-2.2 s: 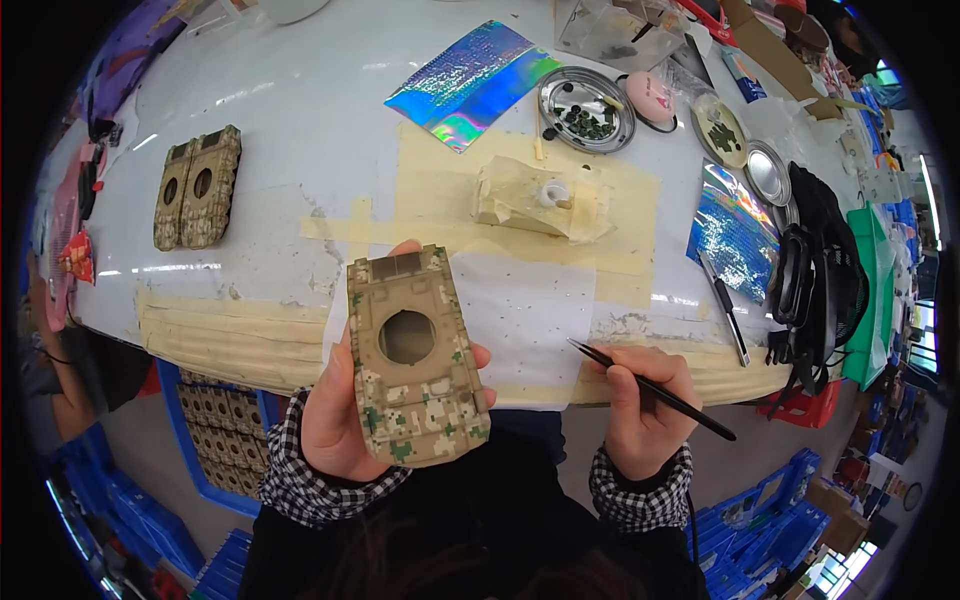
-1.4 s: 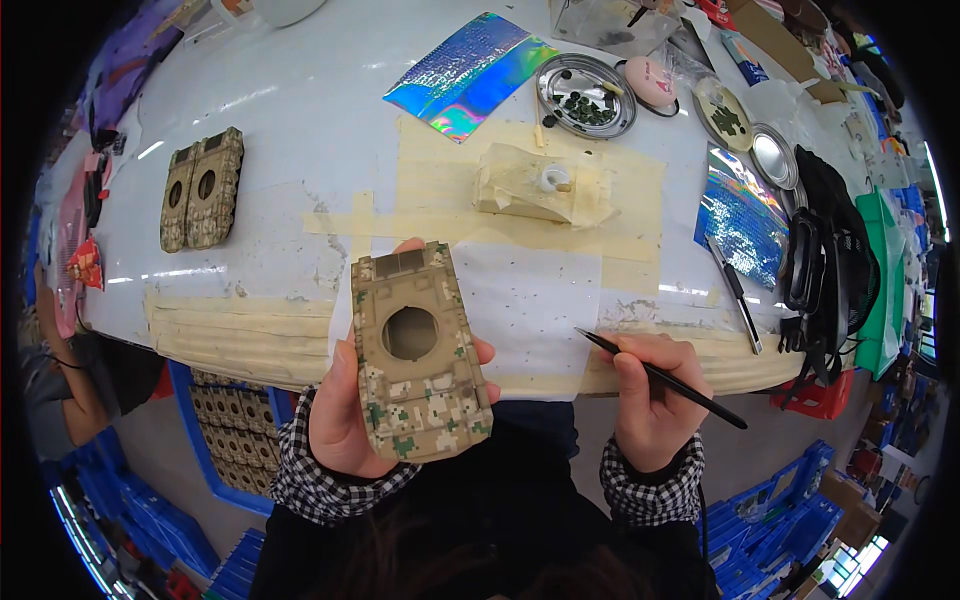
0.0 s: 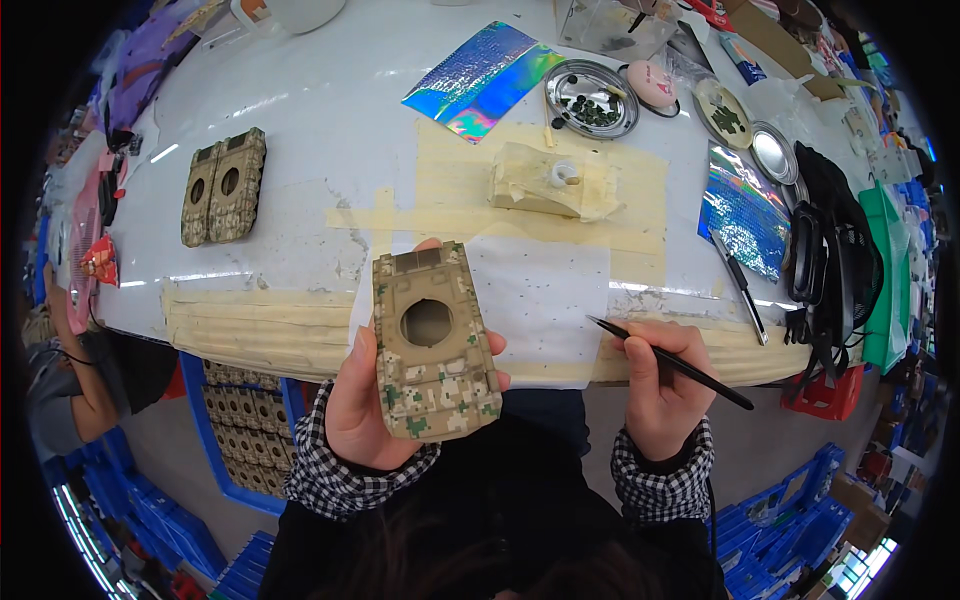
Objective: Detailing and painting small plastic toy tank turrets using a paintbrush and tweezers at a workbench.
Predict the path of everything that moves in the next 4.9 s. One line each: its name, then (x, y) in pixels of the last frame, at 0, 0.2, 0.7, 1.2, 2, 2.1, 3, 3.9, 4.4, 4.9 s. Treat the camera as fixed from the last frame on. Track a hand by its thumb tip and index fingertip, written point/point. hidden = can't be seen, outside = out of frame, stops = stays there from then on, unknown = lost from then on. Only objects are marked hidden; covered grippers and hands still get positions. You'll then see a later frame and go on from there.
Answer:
camouflage toy tank hull: (435, 340) (434, 341) (433, 343) (468, 339) (472, 352) (472, 353) (467, 347) stops
black tweezers: (670, 360) (670, 361) (676, 359) (706, 384) (636, 427) (635, 427) (616, 422) stops
left hand: (344, 324)/(437, 261) (346, 329)/(439, 264) (348, 325)/(440, 264) (382, 313)/(477, 290) (403, 330)/(487, 317) (401, 331)/(486, 317) (395, 324)/(479, 310) unknown
right hand: (628, 343)/(634, 334) (626, 341)/(632, 333) (635, 341)/(640, 334) (647, 375)/(657, 357) (525, 431)/(528, 399) (527, 431)/(529, 399) (510, 427)/(519, 393) stops

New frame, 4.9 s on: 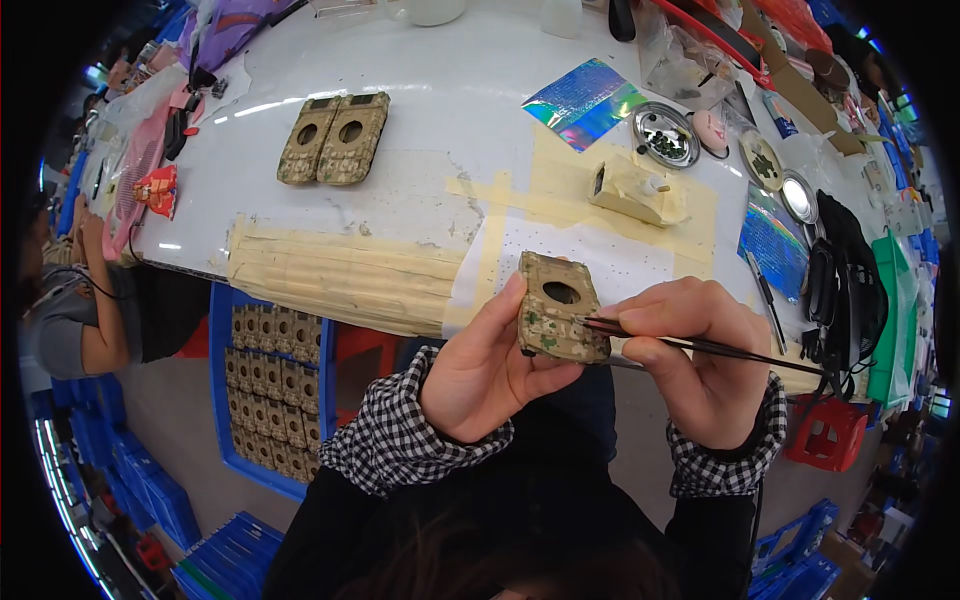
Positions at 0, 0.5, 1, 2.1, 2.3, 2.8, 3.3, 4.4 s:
camouflage toy tank hull: (561, 306) (561, 305) (558, 284) (569, 300) (569, 304) (569, 306) (568, 300) (521, 318)
black tweezers: (705, 340) (709, 336) (722, 239) (741, 301) (714, 305) (707, 305) (705, 292) (729, 226)
thin glue needle with wooden handle: (658, 187) (658, 187) (658, 187) (667, 288) (653, 299) (647, 301) (646, 289) (682, 189)
left hand: (500, 276)/(574, 281) (499, 277)/(572, 279) (501, 252)/(587, 266) (509, 266)/(596, 281) (512, 269)/(599, 286) (510, 270)/(596, 283) (511, 264)/(594, 277) (464, 265)/(562, 265)

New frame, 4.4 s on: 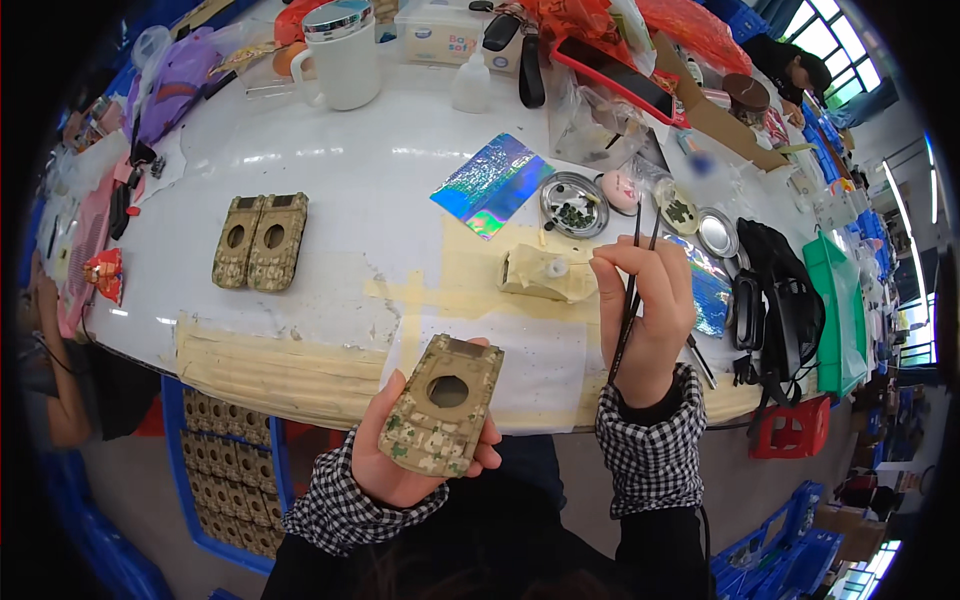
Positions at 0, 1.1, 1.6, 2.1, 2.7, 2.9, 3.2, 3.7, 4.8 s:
camouflage toy tank hull: (442, 405) (408, 417) (428, 404) (424, 412) (446, 401) (445, 402) (445, 401) stops
black tweezers: (630, 294) hidden hidden hidden (619, 364) (616, 356) (612, 355) (612, 356) (615, 362)
left hand: (386, 363)/(475, 351) (348, 367)/(452, 352) (356, 368)/(458, 350) (364, 365)/(461, 352) (385, 357)/(476, 347) stops

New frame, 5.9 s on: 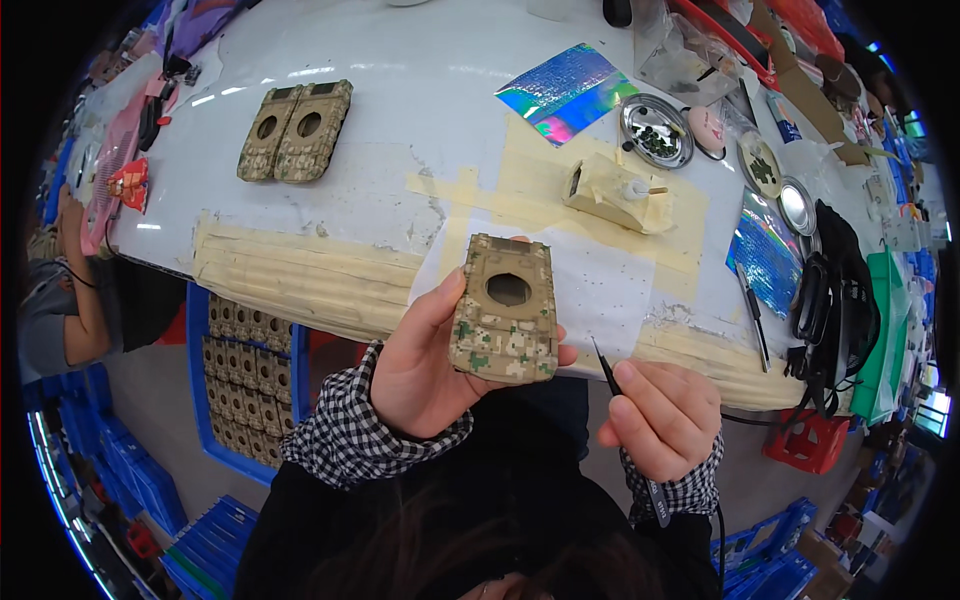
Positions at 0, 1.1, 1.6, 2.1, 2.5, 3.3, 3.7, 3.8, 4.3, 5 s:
camouflage toy tank hull: (507, 307) (509, 325) (507, 319) (487, 323) (472, 339) (449, 336) (464, 319) (466, 313) (469, 308) (449, 347)
black tweezers: (630, 426) (628, 419) (628, 427) (593, 417) (583, 421) (586, 402) (604, 403) (617, 392) (655, 377) (603, 417)
left hand: (441, 268)/(532, 267) (453, 276)/(541, 260) (451, 276)/(540, 259) (421, 273)/(512, 253) (408, 298)/(505, 269) (388, 300)/(485, 279) (402, 284)/(495, 262) (405, 278)/(498, 255) (406, 274)/(503, 257) (389, 306)/(486, 283)
right hand: (594, 428)/(622, 402) (589, 431)/(618, 402) (587, 433)/(616, 406) (560, 410)/(582, 394) (549, 406)/(571, 388) (547, 395)/(562, 364) (568, 393)/(588, 368) (581, 382)/(604, 360) (607, 360)/(637, 331) (564, 427)/(573, 383)

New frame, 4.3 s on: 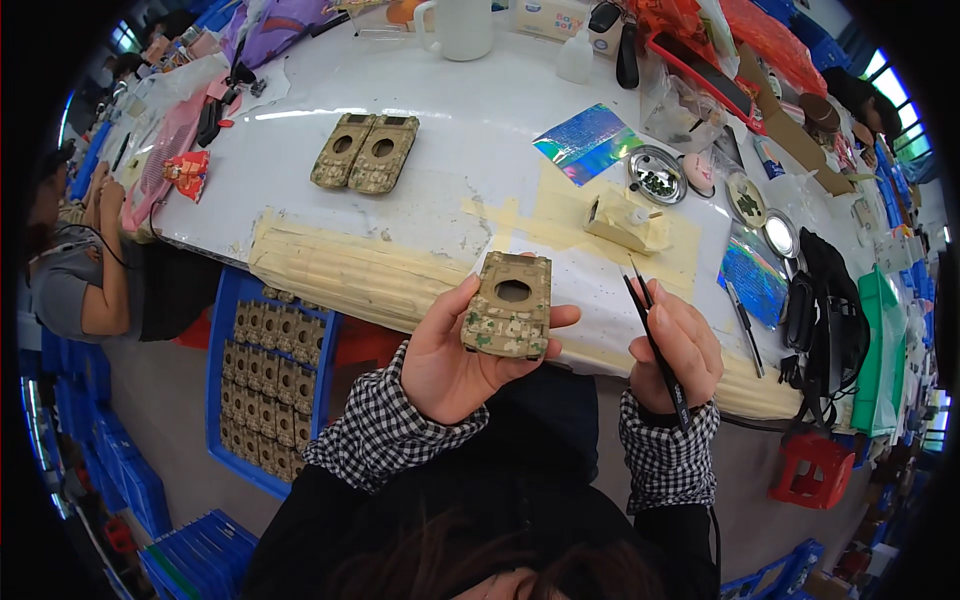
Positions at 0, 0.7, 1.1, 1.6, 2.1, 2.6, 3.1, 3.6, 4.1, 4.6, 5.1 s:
camouflage toy tank hull: (510, 304) (493, 331) (501, 327) (504, 332) (502, 334) (501, 334) (503, 331) (504, 331) (505, 332) (501, 348) (520, 319)
black tweezers: (658, 345) (618, 393) (627, 384) (653, 329) (650, 326) (648, 323) (650, 324) (656, 371) (650, 376) (661, 366) (660, 380)
left hand: (462, 272)/(537, 266) (449, 293)/(526, 282) (457, 287)/(528, 278) (462, 294)/(536, 286) (462, 293)/(539, 287) (457, 292)/(538, 287) (458, 292)/(538, 284) (459, 290)/(538, 279) (461, 293)/(538, 281) (465, 289)/(529, 271) (491, 286)/(520, 238)
right hand: (621, 337)/(642, 306) (585, 406)/(594, 362) (606, 398)/(608, 352) (672, 316)/(618, 321) (668, 311)/(614, 316) (665, 308)/(612, 315) (665, 311)/(617, 312) (637, 370)/(623, 346) (625, 377)/(615, 350) (647, 365)/(631, 338) (633, 394)/(634, 354)

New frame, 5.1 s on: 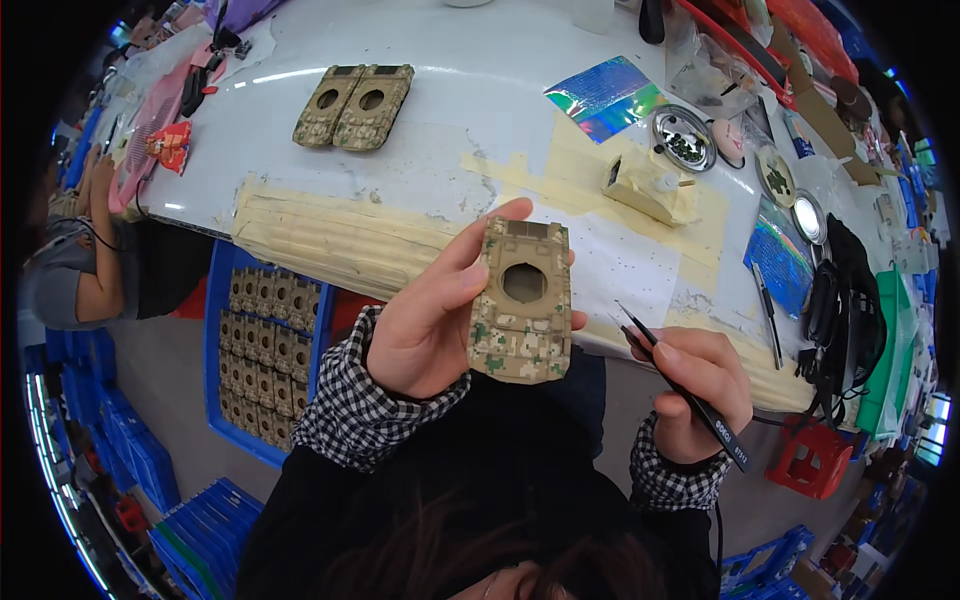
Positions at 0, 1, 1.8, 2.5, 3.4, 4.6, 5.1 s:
camouflage toy tank hull: (522, 298) (559, 315) (554, 314) (548, 279) (550, 300) stops
black tweezers: (682, 384) (667, 382) (669, 377) (677, 375) (672, 360) (673, 365) (671, 374)
left hand: (486, 262)/(525, 200) (561, 326)/(569, 326) (556, 321)/(559, 326) (537, 302)/(565, 239) (535, 337)/(579, 256) (554, 328)/(581, 255) (555, 328)/(577, 255)
right hand: (650, 398)/(655, 350) (626, 410)/(631, 337) (653, 404)/(635, 336) (646, 399)/(652, 342) (628, 385)/(632, 327) (630, 392)/(639, 330) (612, 394)/(633, 333)

